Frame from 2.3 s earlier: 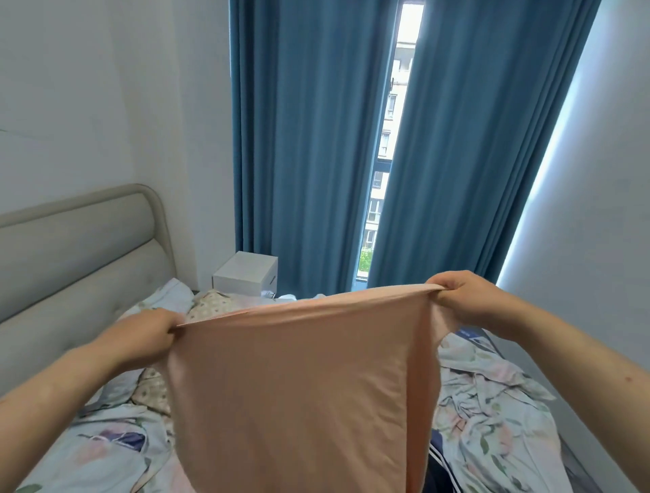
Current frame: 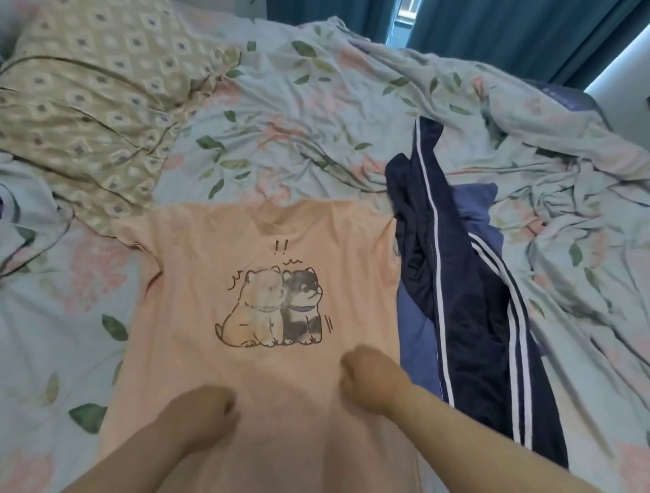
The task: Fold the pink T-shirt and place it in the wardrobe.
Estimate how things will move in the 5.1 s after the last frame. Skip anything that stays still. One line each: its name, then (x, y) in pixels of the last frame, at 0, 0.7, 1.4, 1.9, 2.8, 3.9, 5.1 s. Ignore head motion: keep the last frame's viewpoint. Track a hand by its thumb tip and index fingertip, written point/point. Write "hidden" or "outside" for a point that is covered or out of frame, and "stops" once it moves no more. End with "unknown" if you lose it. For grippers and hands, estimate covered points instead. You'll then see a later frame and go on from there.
pink T-shirt: (269, 351) (261, 316) (276, 287) (293, 281) (284, 284) (281, 293) (252, 308)
left hand: (244, 405)/(228, 414) (331, 283)/(324, 260) (327, 285)/(321, 261) (327, 284)/(319, 262) (326, 287)/(320, 261) (327, 286)/(317, 263) (174, 256)/(159, 259)
right hand: (350, 376)/(352, 381) (335, 333)/(346, 293) (390, 269)/(385, 267) (423, 283)/(417, 280) (429, 244)/(427, 256) (348, 249)/(352, 221) (215, 306)/(222, 275)

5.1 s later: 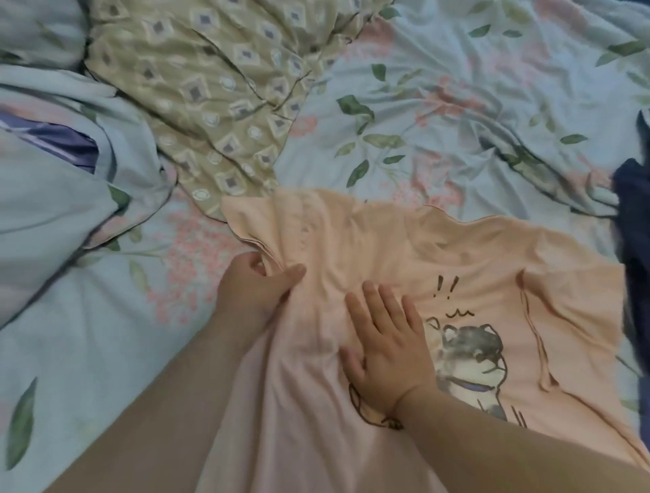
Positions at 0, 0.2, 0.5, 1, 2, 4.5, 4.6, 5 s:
pink T-shirt: (406, 371) (413, 367) (418, 355) (417, 335) (443, 382) (448, 428) (469, 408) (431, 327)
left hand: (306, 269)/(276, 263) (279, 261)/(268, 265) (218, 261)/(218, 252) (207, 234)/(205, 205) (322, 313)/(311, 274) unknown
right hand: (343, 348)/(352, 299) (346, 347)/(353, 297) (347, 348)/(355, 297) (347, 349)/(354, 297) (351, 346)/(368, 291) outside outside (638, 261)/(641, 248)

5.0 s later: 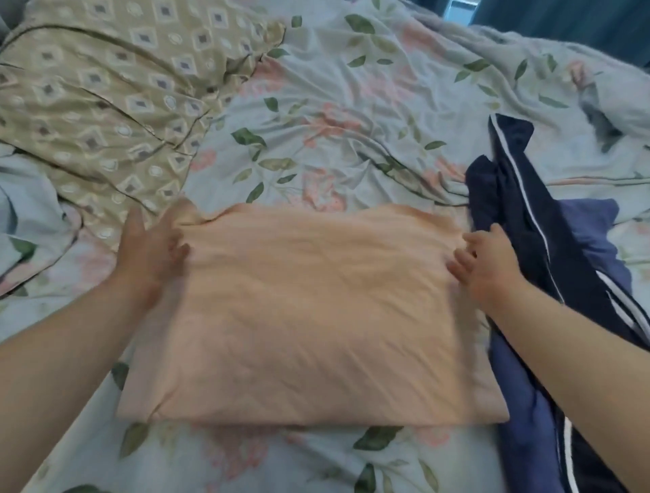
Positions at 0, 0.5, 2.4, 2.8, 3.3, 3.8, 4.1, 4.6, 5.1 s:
pink T-shirt: (317, 317) (313, 314) outside outside (320, 453) (320, 453) (345, 458) outside (234, 457)
left hand: (174, 229)/(164, 207) (256, 327)/(239, 286) outside (99, 398)/(117, 381) (245, 373)/(231, 329) (293, 416)/(275, 359) (328, 392)/(309, 367) (464, 365)/(456, 342) (240, 341)/(252, 318)
right hand: (465, 239)/(476, 227) (389, 329)/(392, 290) outside (504, 389)/(499, 377) (449, 380)/(451, 342) (420, 439)/(420, 384) (489, 464)/(491, 452) outside/(483, 487) outside/(214, 462)

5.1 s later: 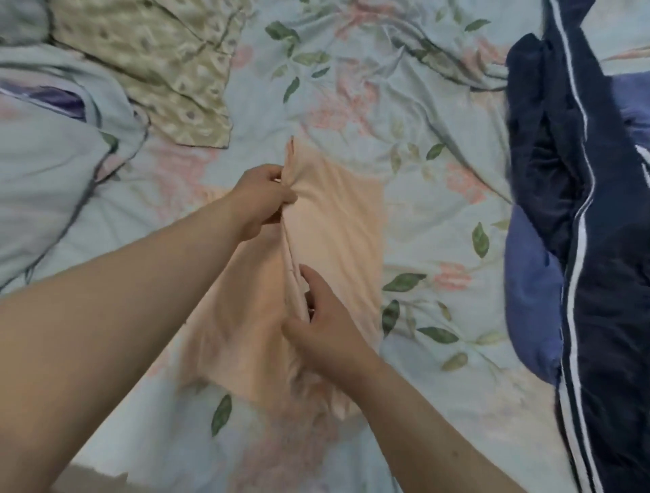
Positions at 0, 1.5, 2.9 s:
pink T-shirt: (295, 274) (310, 441) (294, 374)
left hand: (293, 201)/(301, 182) outside (247, 379)/(240, 372)
right hand: (285, 320)/(284, 263) outside (364, 369)/(370, 364)

